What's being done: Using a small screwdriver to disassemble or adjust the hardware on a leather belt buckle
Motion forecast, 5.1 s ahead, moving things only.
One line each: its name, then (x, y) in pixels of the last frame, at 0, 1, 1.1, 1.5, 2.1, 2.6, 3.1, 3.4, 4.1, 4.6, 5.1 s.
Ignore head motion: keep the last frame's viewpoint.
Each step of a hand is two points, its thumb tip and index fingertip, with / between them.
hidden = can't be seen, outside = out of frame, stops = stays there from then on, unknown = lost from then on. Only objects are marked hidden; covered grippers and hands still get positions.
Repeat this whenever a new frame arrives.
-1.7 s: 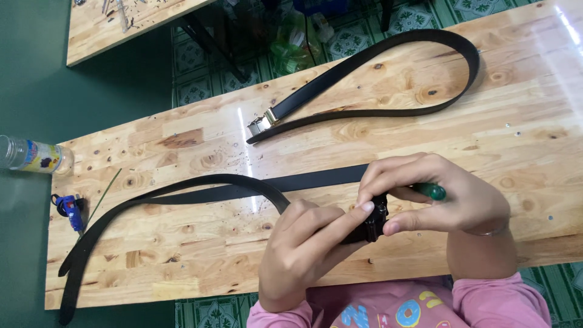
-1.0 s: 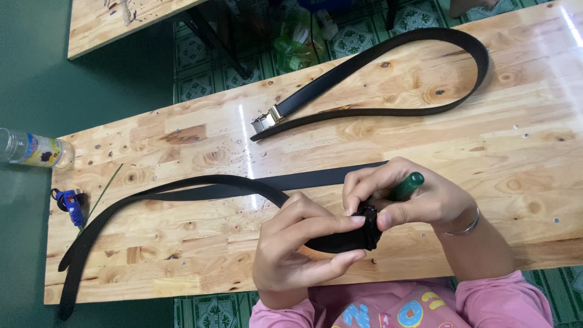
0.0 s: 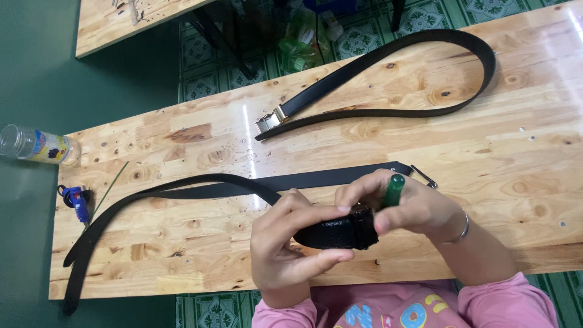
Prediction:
green-handled screwdriver: (394, 190) (446, 227) (440, 227) (440, 279) (429, 236) (447, 211) (416, 245) (411, 238) (459, 233) (446, 241) (411, 233)
black ratchet buckle: (362, 227) (383, 260) (384, 261) (391, 279) (392, 240) (378, 208) (364, 214) (357, 211) (368, 224) (354, 236) (347, 249)
black leather belt strap: (207, 178) (218, 178) (221, 177) (233, 173) (233, 174) (233, 170) (232, 174) (228, 173) (239, 172) (239, 176) (231, 179)
left hand: (352, 253)/(337, 207) (362, 275)/(377, 229) (365, 274)/(379, 233) (370, 284)/(390, 243) (408, 310)/(374, 240) (378, 227)/(376, 209) (365, 231)/(361, 208) (358, 228)/(355, 201) (363, 244)/(372, 225) (342, 234)/(350, 239) (344, 236)/(339, 252)
right hand: (379, 224)/(342, 216) (389, 259)/(367, 223) (391, 264)/(367, 231) (389, 268)/(370, 236) (396, 222)/(383, 199) (395, 213)/(383, 173) (378, 216)/(366, 180) (380, 207)/(362, 179) (398, 208)/(382, 197) (384, 264)/(370, 206) (373, 255)/(363, 263)

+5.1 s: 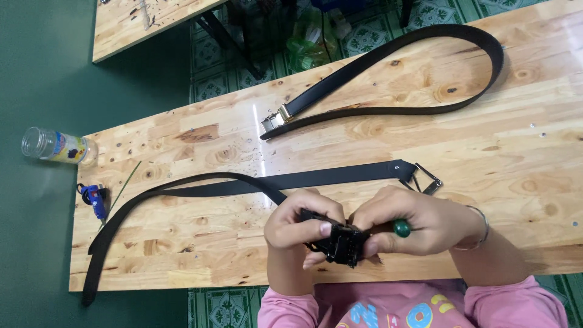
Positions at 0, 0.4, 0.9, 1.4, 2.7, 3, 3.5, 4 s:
green-handled screwdriver: (402, 228) (407, 211) (406, 208) (421, 224) (437, 247) (432, 260) (441, 256) (435, 242)
black ratchet buckle: (339, 243) (341, 237) (342, 232) (344, 248) (349, 231) (347, 242) (350, 244) (347, 238)
black leather belt strap: (228, 175) (223, 176) (221, 175) (226, 172) (235, 166) stops
left hand: (336, 231)/(333, 246) (341, 228)/(343, 246) (340, 223)/(342, 238) (346, 240)/(344, 255) (361, 239)/(361, 225) (363, 254)/(363, 203) (372, 274)/(358, 227) (378, 255)/(358, 215)
right hand: (364, 248)/(355, 257) (375, 232)/(385, 244) (374, 227)/(382, 244) (381, 241)/(385, 256) (388, 240)/(391, 225) (389, 246)/(392, 236) (388, 246)/(388, 233) (390, 231)/(390, 218)

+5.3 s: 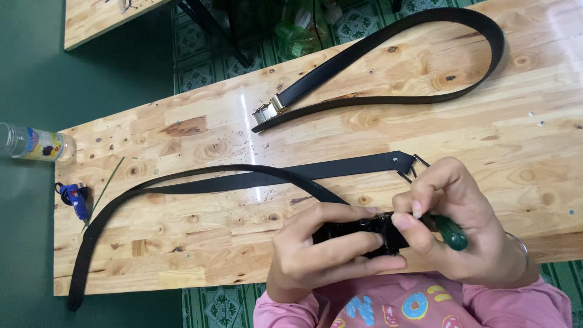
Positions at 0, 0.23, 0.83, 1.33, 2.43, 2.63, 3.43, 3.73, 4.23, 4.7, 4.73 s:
green-handled screwdriver: (448, 231) (448, 243) (551, 217) (479, 238) (446, 257) (501, 137) (507, 100) (530, 97) (455, 108) (469, 94) (473, 98)
black ratchet buckle: (353, 233) (355, 236) (308, 235) (318, 203) (336, 139) (334, 139) (328, 141) stops
black leather belt strap: (230, 168) (231, 167) (238, 175) (241, 170) (245, 170) (250, 170) (253, 172) (253, 172) (253, 172) (233, 177) (232, 176)
black belt with gold-silver buckle: (487, 25) (487, 25) (487, 25) (487, 25) (487, 25) (498, 32) (496, 27) (492, 26) (499, 31) (480, 27) (481, 25)
left hand: (398, 262)/(373, 240) (398, 267)/(382, 242) (349, 256)/(315, 208) (348, 228)/(325, 181) (349, 142)/(344, 126) (360, 125)/(362, 105) (356, 110)/(350, 96) (292, 106)/(271, 95) (301, 119)/(283, 102) (281, 104)/(266, 89) (278, 105)/(265, 89)
right hand: (400, 218)/(420, 207) (408, 232)/(421, 222) (489, 173)/(518, 179) (421, 208)/(448, 194) (394, 223)/(407, 210) (478, 113)/(470, 122) (494, 94)/(483, 95) (510, 90)/(510, 77) (472, 94)/(449, 100) (458, 95)/(451, 89) (464, 94)/(459, 89)

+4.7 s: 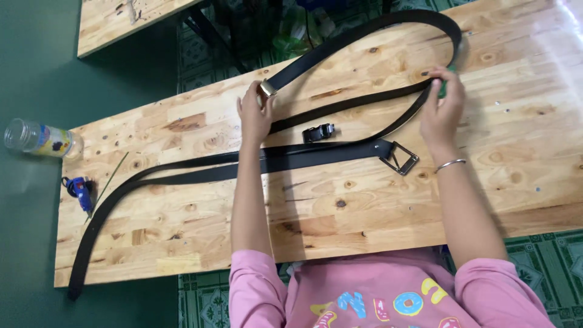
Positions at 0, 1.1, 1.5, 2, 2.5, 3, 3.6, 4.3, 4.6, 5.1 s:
green-handled screwdriver: (443, 84) (486, 66) (424, 90) (376, 130) (378, 120) (365, 137) (369, 151) (359, 157) (361, 165) (354, 113)
black ratchet buckle: (318, 133) (318, 125) (314, 151) (313, 175) (320, 181) (321, 194) (324, 200) (323, 201) (326, 203) (322, 196)
black leather belt strap: (230, 157) (244, 154) (222, 151) (224, 143) stops
left hand: (273, 99)/(261, 84) (328, 132)/(322, 117) (311, 160)/(315, 129) (325, 177)/(318, 140) (325, 177)/(325, 145) (332, 187)/(335, 158) (331, 184)/(335, 159) (330, 186)/(336, 159) (334, 189)/(340, 162) (332, 185)/(334, 157)
right hand: (435, 81)/(430, 77) (464, 64)/(479, 68) (382, 107)/(389, 99) (347, 159)/(365, 159) (354, 153)/(376, 153) (353, 170)/(376, 169) (351, 175)/(385, 192) (349, 176)/(382, 193) (353, 186)/(384, 201) (353, 148)/(365, 146)

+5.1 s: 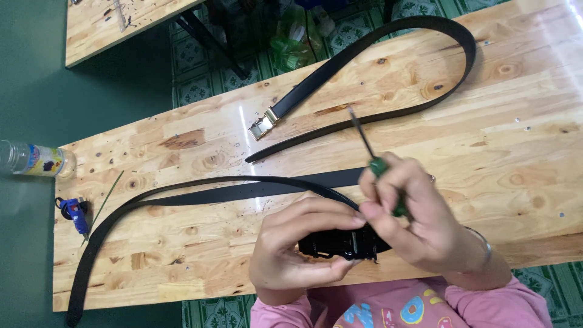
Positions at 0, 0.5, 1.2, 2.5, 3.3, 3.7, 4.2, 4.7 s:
green-handled screwdriver: (377, 165) (355, 187) (364, 189) (356, 183) (353, 183) (350, 175) (420, 173) (406, 156)
black ratchet buckle: (337, 243) (325, 241) (331, 243) (336, 232) (347, 235) (355, 220) (362, 248) (354, 241)
black leather belt strap: (228, 179) (223, 179) (227, 177) (236, 177) (241, 176) (245, 177) (259, 180) (263, 178)
left hand: (356, 258)/(356, 222) (343, 251)/(337, 219) (348, 251)/(346, 221) (355, 245)/(358, 232) (350, 235)/(360, 238) (348, 229)/(356, 222) (372, 238)/(375, 269) (367, 251)/(368, 253)
right hand: (376, 205)/(390, 205) (350, 206)/(365, 221) (358, 208)/(375, 225) (364, 199)/(375, 222) (360, 195)/(376, 218) (356, 184)/(374, 209) (442, 183)/(425, 218) (423, 162)/(411, 202)

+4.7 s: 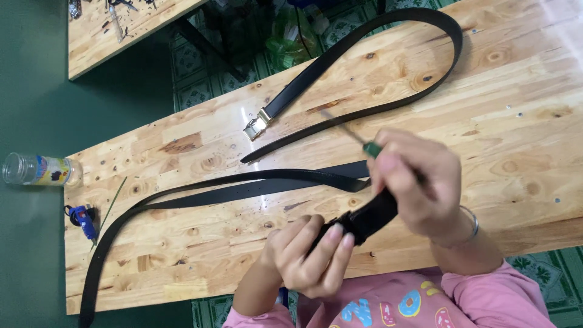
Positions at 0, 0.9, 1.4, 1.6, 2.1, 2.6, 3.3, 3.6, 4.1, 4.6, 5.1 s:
green-handled screwdriver: (371, 149) (348, 149) (344, 155) (342, 154) (341, 155) (340, 187) (317, 180) (336, 157) (355, 151) (354, 142) (375, 178)
black ratchet buckle: (333, 233) (343, 220) (336, 230) (334, 232) (334, 232) (347, 228) (298, 218) (314, 181) (322, 174) (297, 167) (342, 198)
black leather belt strap: (240, 177) (238, 182) (232, 184) (233, 184) (232, 183) (234, 182) (243, 185) (220, 193) (211, 190) (201, 187) (203, 187)
left hand: (347, 242)/(346, 245) (333, 229)/(340, 218) (332, 229)/(331, 221) (337, 228)/(329, 222) (339, 231)/(329, 224) (338, 238)/(342, 227) (278, 212)/(256, 202) (326, 257)/(298, 170) (335, 222)/(325, 176) (308, 200)/(304, 160) (344, 215)/(339, 169)
right hand: (384, 153)/(380, 193) (352, 154)/(355, 188) (349, 160)/(353, 193) (345, 159)/(349, 192) (345, 162)/(350, 193) (344, 199)/(366, 213) (336, 232)/(314, 204) (338, 222)/(340, 189) (339, 205)/(346, 177) (328, 193)/(334, 154) (353, 208)/(340, 177)

